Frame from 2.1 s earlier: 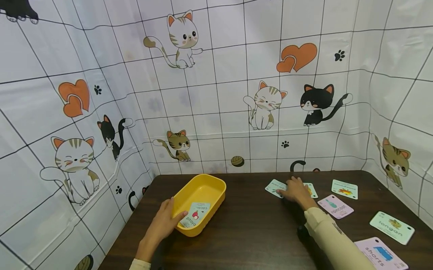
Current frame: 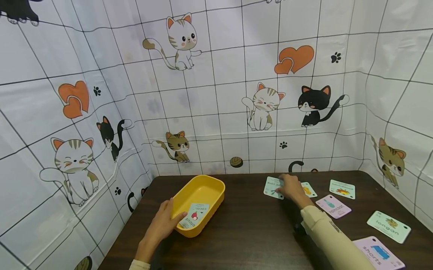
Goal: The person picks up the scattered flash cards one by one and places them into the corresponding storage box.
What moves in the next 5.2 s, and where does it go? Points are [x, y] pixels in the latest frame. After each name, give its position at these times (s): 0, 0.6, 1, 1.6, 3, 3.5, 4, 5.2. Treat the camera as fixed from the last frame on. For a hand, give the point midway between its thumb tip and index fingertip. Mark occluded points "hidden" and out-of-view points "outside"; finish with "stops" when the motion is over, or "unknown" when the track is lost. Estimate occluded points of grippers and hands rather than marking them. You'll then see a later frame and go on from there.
green scissors flash card: [274, 187] [272, 187] [270, 184] [256, 179] [225, 179] [217, 182] [211, 186] [205, 193]
right hand: [280, 184] [278, 181] [275, 178] [262, 173] [230, 173] [222, 176] [216, 179] [209, 185]

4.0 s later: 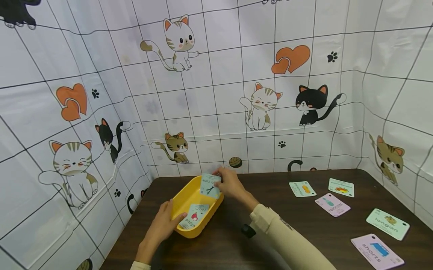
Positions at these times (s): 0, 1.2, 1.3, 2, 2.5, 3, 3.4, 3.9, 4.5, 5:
green scissors flash card: [210, 186] [204, 193] [204, 193] [202, 197] [199, 202] [197, 205] [197, 207] [197, 214] stops
right hand: [215, 179] [208, 186] [208, 186] [206, 189] [203, 195] [201, 198] [202, 198] [201, 198] [209, 192] [221, 189]

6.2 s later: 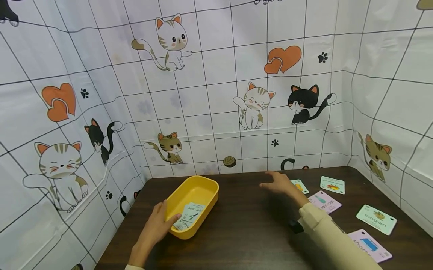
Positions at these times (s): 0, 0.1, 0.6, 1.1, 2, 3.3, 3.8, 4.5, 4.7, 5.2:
green peanuts flash card: [299, 187] [299, 187] [299, 187] [299, 187] [293, 187] [291, 186] [288, 184] [276, 180] [273, 180] [267, 176]
right hand: [265, 179] [269, 179] [287, 180] [298, 184] [299, 189] [301, 180] [297, 178] [285, 175] [281, 174] [273, 171]

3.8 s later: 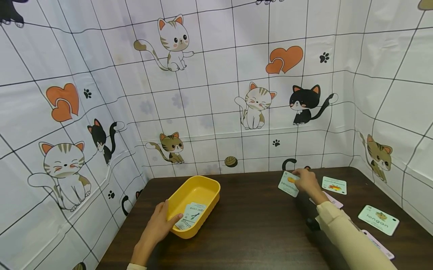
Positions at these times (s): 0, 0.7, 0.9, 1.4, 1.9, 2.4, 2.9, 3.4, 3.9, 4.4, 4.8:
green peanuts flash card: [290, 184] [278, 180] [275, 179] [268, 176] [260, 174] [250, 173] [243, 171] [232, 174] [222, 177] [216, 181] [211, 183]
right hand: [298, 178] [286, 175] [283, 174] [275, 171] [265, 169] [257, 166] [249, 165] [238, 168] [229, 170] [222, 174] [217, 177]

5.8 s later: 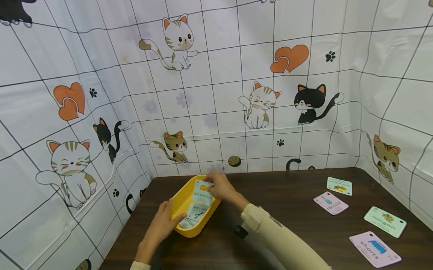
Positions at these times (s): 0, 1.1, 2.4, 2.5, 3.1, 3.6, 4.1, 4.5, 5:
green peanuts flash card: [204, 193] [195, 205] [194, 209] [195, 211] stops
right hand: [208, 185] [199, 199] [197, 203] [197, 202] [204, 195] [214, 189] [228, 182] [247, 178] [269, 177]

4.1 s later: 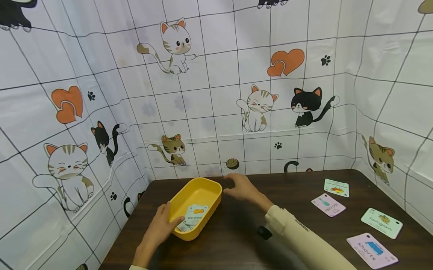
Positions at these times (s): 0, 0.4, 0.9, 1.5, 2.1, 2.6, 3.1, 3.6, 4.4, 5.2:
right hand: [226, 184] [245, 180] [267, 179] [290, 184] [310, 190] [321, 193] [326, 195] [326, 196] [327, 199] unknown

